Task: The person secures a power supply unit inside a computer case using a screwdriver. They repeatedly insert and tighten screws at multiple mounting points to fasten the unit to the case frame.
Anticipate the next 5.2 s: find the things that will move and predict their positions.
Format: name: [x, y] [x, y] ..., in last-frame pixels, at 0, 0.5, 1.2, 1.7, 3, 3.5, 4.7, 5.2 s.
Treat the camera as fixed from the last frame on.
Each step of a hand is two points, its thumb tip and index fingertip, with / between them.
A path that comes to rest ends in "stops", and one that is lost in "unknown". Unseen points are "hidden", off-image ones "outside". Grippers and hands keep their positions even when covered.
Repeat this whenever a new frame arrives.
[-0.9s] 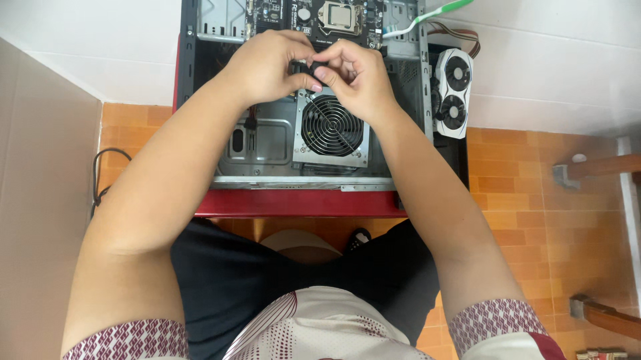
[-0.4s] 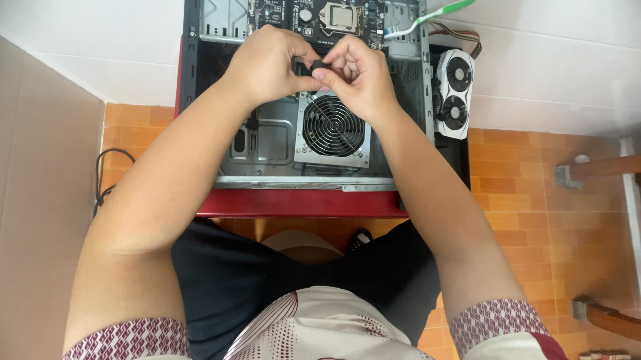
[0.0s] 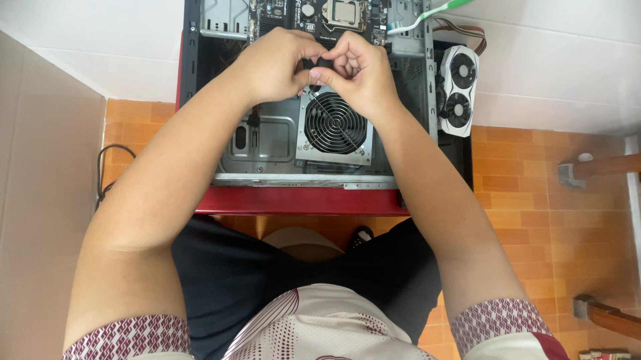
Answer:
left hand: [317, 77]/[327, 67] [323, 77]/[320, 65] [316, 78]/[312, 74] [314, 74]/[320, 69] [315, 83]/[318, 68] [328, 86]/[322, 71] [318, 73]/[303, 75] [319, 75]/[311, 71]
right hand: [312, 71]/[331, 64] [317, 69]/[318, 57] [307, 76]/[326, 63] [309, 76]/[319, 57] [312, 75]/[324, 66] [315, 68]/[330, 60] [312, 65]/[341, 64] [310, 63]/[336, 67]

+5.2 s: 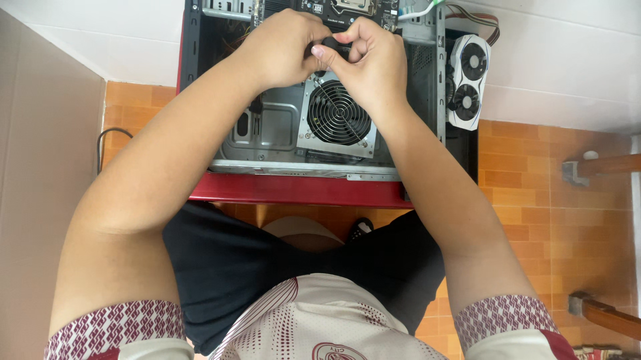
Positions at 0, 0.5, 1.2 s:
left hand: [326, 61]/[317, 57] [334, 63]/[314, 57] [335, 82]/[331, 56]
right hand: [317, 48]/[344, 53] [319, 52]/[340, 42] [325, 55]/[333, 41]

